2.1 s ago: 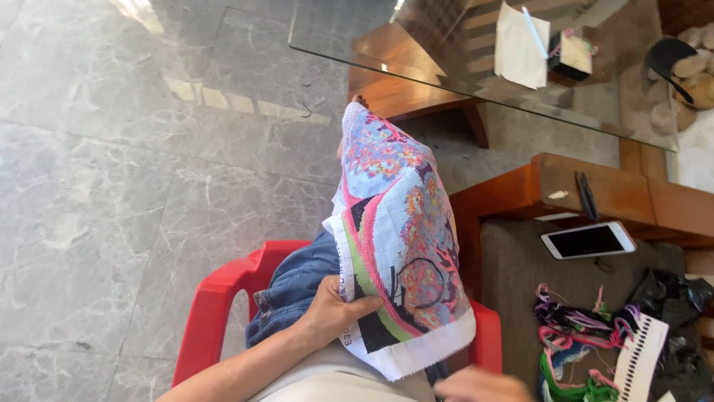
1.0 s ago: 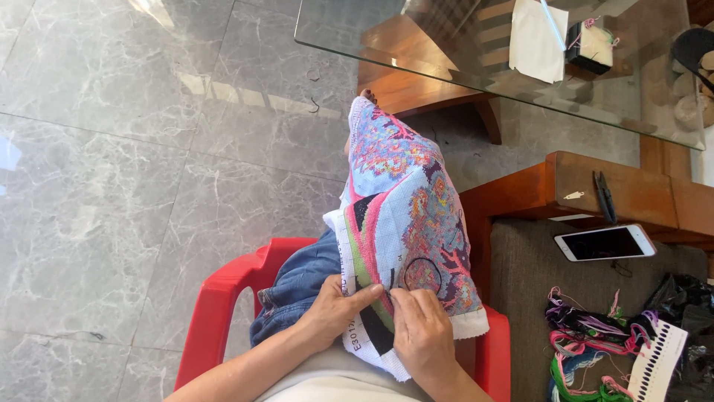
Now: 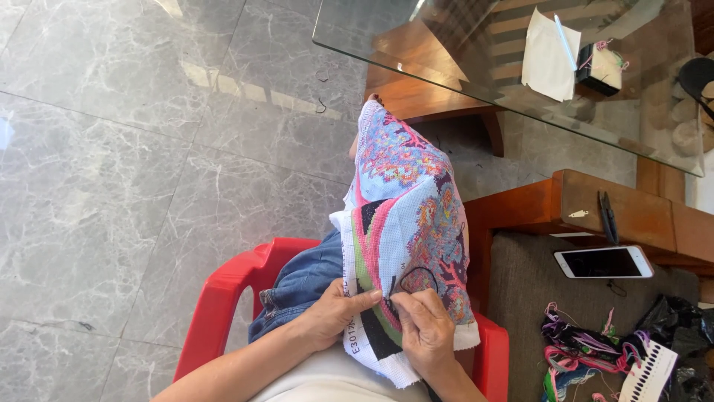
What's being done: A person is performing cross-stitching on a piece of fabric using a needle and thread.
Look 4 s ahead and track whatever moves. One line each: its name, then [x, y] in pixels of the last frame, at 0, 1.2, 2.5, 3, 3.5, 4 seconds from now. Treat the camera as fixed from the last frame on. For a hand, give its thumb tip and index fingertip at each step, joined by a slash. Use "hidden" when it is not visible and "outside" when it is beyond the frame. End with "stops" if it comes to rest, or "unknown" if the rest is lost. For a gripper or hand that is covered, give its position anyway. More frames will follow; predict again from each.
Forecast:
needle with black thread: [406, 280] [407, 285] [434, 229] [409, 264] stops
left hand: [381, 295]/[391, 288] [386, 299]/[394, 294] [385, 310]/[393, 292] [384, 302]/[394, 289] stops
right hand: [397, 305]/[393, 294] [402, 306]/[400, 298] [549, 125]/[546, 134] [406, 307]/[401, 293] stops

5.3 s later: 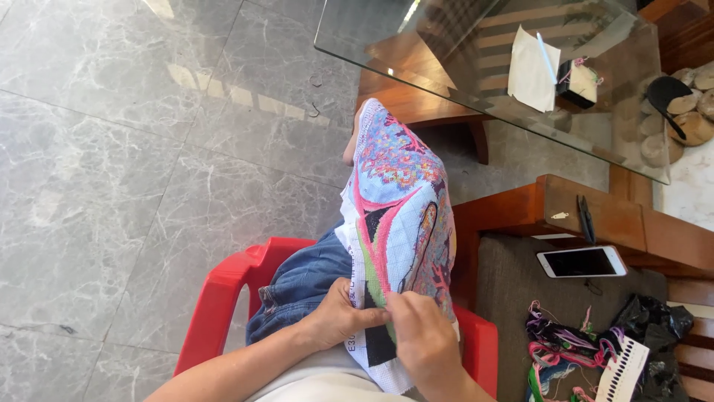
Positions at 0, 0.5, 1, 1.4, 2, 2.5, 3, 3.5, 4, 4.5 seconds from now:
needle with black thread: [408, 274] [428, 316] [438, 338] [423, 286] [406, 294] [406, 295] [408, 292] [403, 296] [403, 301] hidden
left hand: [392, 315]/[396, 304] [389, 309]/[398, 291] [392, 310]/[400, 294] [390, 316]/[398, 300] [391, 309]/[392, 298] [392, 309]/[391, 300] [391, 304]/[391, 305] [387, 300]/[397, 297] [394, 315]/[397, 305] [393, 314]/[393, 311]

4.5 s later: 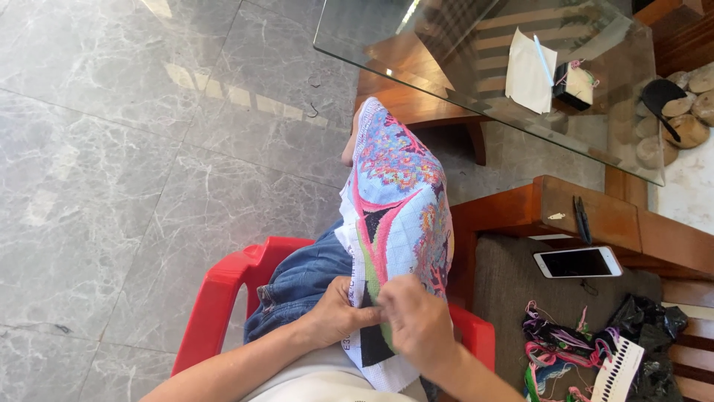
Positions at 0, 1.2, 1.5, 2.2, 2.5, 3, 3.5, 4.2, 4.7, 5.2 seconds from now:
needle with black thread: hidden [408, 263] [406, 265] [407, 267] [406, 267] [407, 268] [408, 274] [410, 273] [414, 274] [432, 340]
left hand: [391, 312]/[390, 309] [388, 305]/[392, 296] [387, 304]/[390, 297] [387, 301]/[388, 303] [385, 295]/[391, 303] [386, 298]/[393, 301] [389, 311]/[398, 301] stops
right hand: [390, 293]/[387, 292] [411, 309]/[402, 294] [403, 306]/[399, 293] [408, 304]/[399, 293] [401, 299]/[396, 292] [401, 302]/[394, 296] [405, 301]/[405, 303] [403, 317]/[407, 296] [393, 311]/[387, 303] [447, 356]/[445, 356]

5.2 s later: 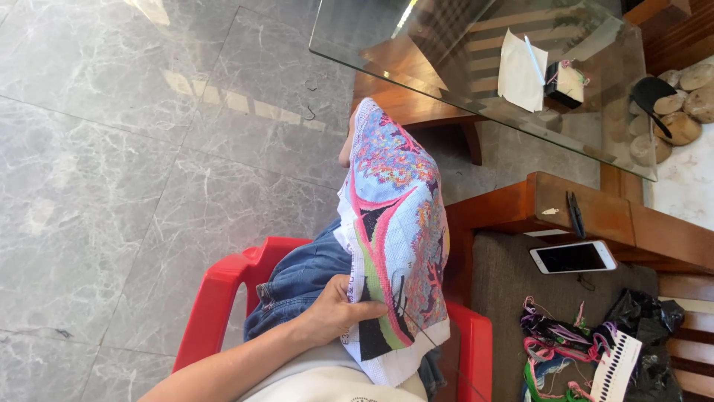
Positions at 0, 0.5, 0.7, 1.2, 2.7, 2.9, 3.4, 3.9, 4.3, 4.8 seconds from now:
needle with black thread: [428, 337] [414, 313] [405, 300] [400, 297] [407, 286] [405, 285] [398, 283] [399, 284] [402, 288] [408, 279]
left hand: [387, 309]/[395, 299] [385, 306]/[391, 292] [383, 307]/[388, 296] [384, 309]/[387, 299] [385, 309]/[382, 306] [383, 296]/[375, 306] [376, 293]/[385, 289] [380, 295]/[390, 290] [386, 308]/[387, 298] [385, 308]/[381, 305]

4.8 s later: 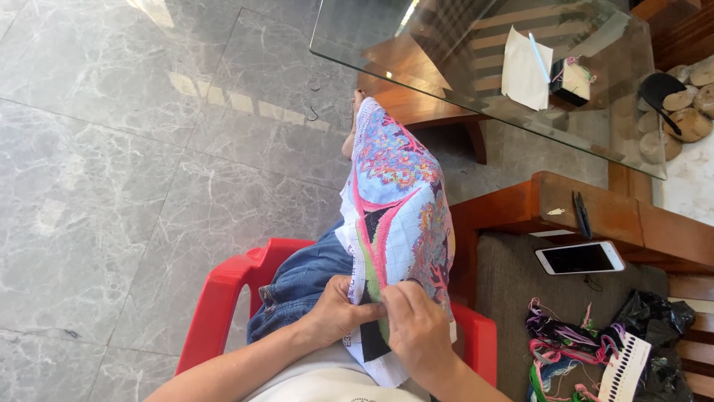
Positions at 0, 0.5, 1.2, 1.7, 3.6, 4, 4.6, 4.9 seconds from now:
needle with black thread: [413, 279] [422, 268] [410, 263] [407, 264] [427, 336] [418, 320] [403, 295] [404, 294]
left hand: [389, 309]/[386, 306] [386, 308]/[390, 299] [383, 296]/[391, 288] [382, 296]/[389, 291] [390, 314]/[395, 301] [389, 311]/[395, 297] [387, 311]/[388, 303] [388, 311]/[389, 304]
right hand: [390, 297]/[385, 293] [589, 147]/[572, 156] [422, 297]/[418, 291] [403, 301]/[397, 287] outside unknown

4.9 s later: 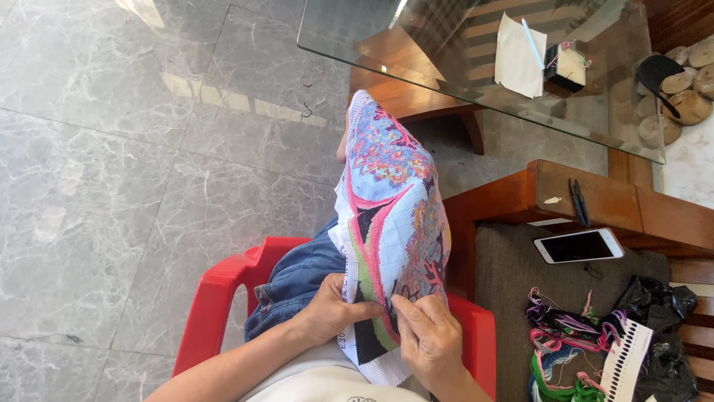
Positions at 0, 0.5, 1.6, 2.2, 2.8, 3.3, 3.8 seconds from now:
needle with black thread: [402, 291] [399, 292] [397, 292] [408, 281] [425, 266] [405, 255] [404, 259]
left hand: [386, 309]/[386, 302] [386, 309]/[383, 306] [380, 296]/[390, 289] [389, 309]/[388, 303] [386, 311]/[391, 301] [381, 299]/[390, 287] [381, 298]/[387, 292]
right hand: [399, 308]/[396, 296] [400, 304]/[396, 300] [393, 306]/[394, 304] [386, 298]/[383, 287] [650, 142]/[622, 168] [414, 298]/[406, 291] [398, 302]/[394, 288]

